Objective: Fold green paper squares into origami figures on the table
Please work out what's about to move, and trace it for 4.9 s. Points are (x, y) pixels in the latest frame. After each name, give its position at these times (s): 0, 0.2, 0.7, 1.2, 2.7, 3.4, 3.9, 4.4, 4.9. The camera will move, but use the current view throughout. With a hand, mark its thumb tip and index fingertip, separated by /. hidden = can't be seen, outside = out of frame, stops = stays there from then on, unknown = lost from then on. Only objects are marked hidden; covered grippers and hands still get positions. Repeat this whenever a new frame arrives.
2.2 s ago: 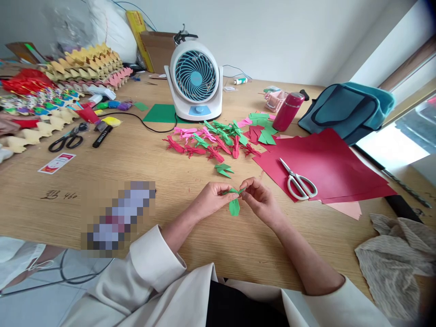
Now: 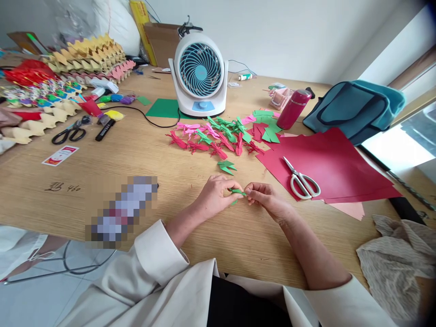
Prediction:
right hand: (244, 191)/(246, 197) (244, 191)/(246, 197) (244, 192)/(245, 197) (244, 193)/(244, 199) (244, 193)/(244, 198) (244, 192)/(247, 197) (245, 191)/(245, 193) (245, 190)/(246, 196) (232, 197)/(234, 196)

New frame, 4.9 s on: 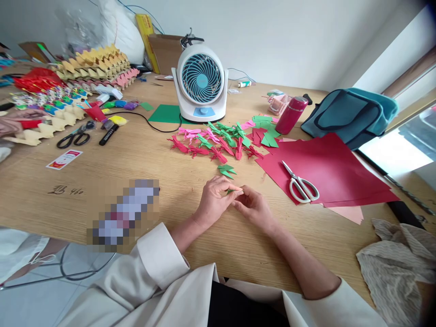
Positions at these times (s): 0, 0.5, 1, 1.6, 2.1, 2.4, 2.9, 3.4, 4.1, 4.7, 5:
green origami figure with thin legs: (237, 192) (241, 189) (239, 189) (242, 188) (242, 189) (241, 187) (244, 190) (245, 189) (244, 189) (246, 189) (253, 185)
left hand: (242, 190)/(241, 193) (242, 189)/(236, 175) (244, 190)/(235, 190) (244, 189)/(237, 188) (243, 189)/(236, 188) (242, 188)/(236, 187) (244, 189)/(239, 186) (245, 190)/(238, 190) (244, 187)/(239, 190) (235, 180)/(241, 186) (229, 175)/(236, 177)
right hand: (232, 201)/(234, 200) (238, 193)/(242, 198) (238, 193)/(240, 198) (242, 189)/(242, 190) (241, 189)/(243, 193) (240, 189)/(244, 195) (242, 190)/(246, 190) (242, 188)/(246, 192) (242, 187)/(245, 190) (244, 185)/(248, 188) (250, 182)/(253, 181)

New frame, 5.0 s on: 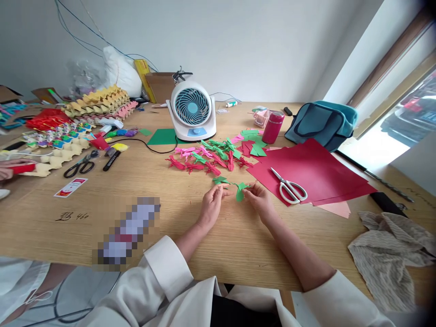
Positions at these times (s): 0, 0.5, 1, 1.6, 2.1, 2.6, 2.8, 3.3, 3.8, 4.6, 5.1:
partly folded green paper with pointed flaps: (220, 181) (220, 181) (221, 182) (225, 183) (238, 191) (274, 172) (254, 182) (241, 192) (234, 187) stops
left hand: (222, 185)/(229, 187) (219, 185)/(222, 183) (220, 186)/(220, 177) (219, 181)/(223, 180) (231, 194)/(237, 199) (229, 187)/(232, 186) (233, 186)/(234, 185) (240, 196)/(240, 194) (233, 188)/(232, 191) (232, 186)/(229, 189) (232, 187)/(229, 189)
right hand: (241, 189)/(244, 188) (251, 187)/(252, 177) (258, 182)/(255, 177) (255, 182)/(251, 180) (243, 187)/(240, 196) (279, 170)/(278, 177) (259, 180)/(260, 184) (243, 191)/(245, 194) (238, 194)/(239, 197) (234, 197)/(236, 204) (237, 194)/(237, 202)

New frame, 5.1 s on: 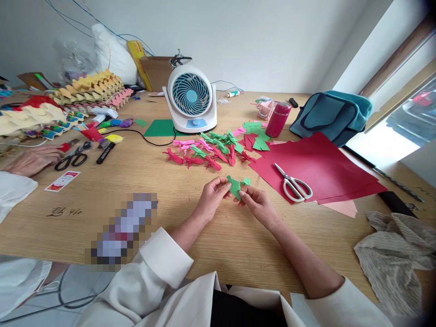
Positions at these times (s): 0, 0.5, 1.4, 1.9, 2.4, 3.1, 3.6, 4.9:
partly folded green paper with pointed flaps: (235, 187) (234, 192) (241, 191) (239, 194) (238, 192) (240, 193) (237, 192) (234, 197)
left hand: (234, 184)/(230, 186) (237, 187)/(234, 186) (237, 189)/(239, 183) (241, 193)/(238, 190) (239, 189)/(233, 189) (238, 190)/(234, 182) (239, 192)/(235, 195) (237, 193)/(235, 197)
right hand: (239, 191)/(238, 200) (241, 191)/(239, 185) (246, 186)/(249, 187) (244, 188)/(246, 191) (242, 191)/(243, 190) (242, 190)/(247, 184) (241, 191)/(244, 185) (239, 192)/(241, 196)

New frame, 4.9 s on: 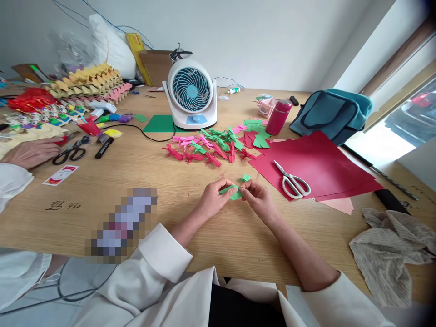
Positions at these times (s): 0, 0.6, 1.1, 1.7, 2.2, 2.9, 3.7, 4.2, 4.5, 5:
partly folded green paper with pointed flaps: (234, 193) (229, 199) (233, 210) (234, 212) stops
left hand: (236, 189)/(234, 193) (230, 196)/(229, 196) (232, 209)/(236, 209) (229, 220)/(232, 218) (231, 217)/(231, 218) (231, 218)/(231, 220) (230, 215)/(229, 219) stops
right hand: (238, 188)/(240, 192) (237, 205)/(234, 199) (239, 216)/(238, 216) (239, 218)/(240, 223) (238, 218)/(236, 219) (236, 217)/(236, 219) (242, 215)/(241, 219) (249, 216)/(249, 221) (247, 220)/(246, 220) (245, 217)/(245, 223)

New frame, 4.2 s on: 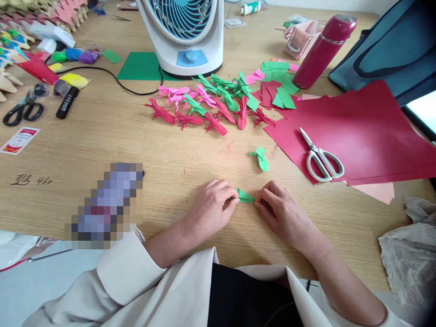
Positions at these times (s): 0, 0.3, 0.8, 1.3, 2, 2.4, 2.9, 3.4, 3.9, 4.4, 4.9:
right hand: (258, 201)/(259, 207) (255, 206)/(255, 206) (253, 202)/(254, 209) (255, 201)/(256, 207) (249, 200)/(257, 206) (249, 200)/(257, 205) (250, 201)/(257, 206) (249, 201)/(257, 206) (249, 200)/(239, 198) (245, 199)/(241, 198) (243, 198)/(242, 199)

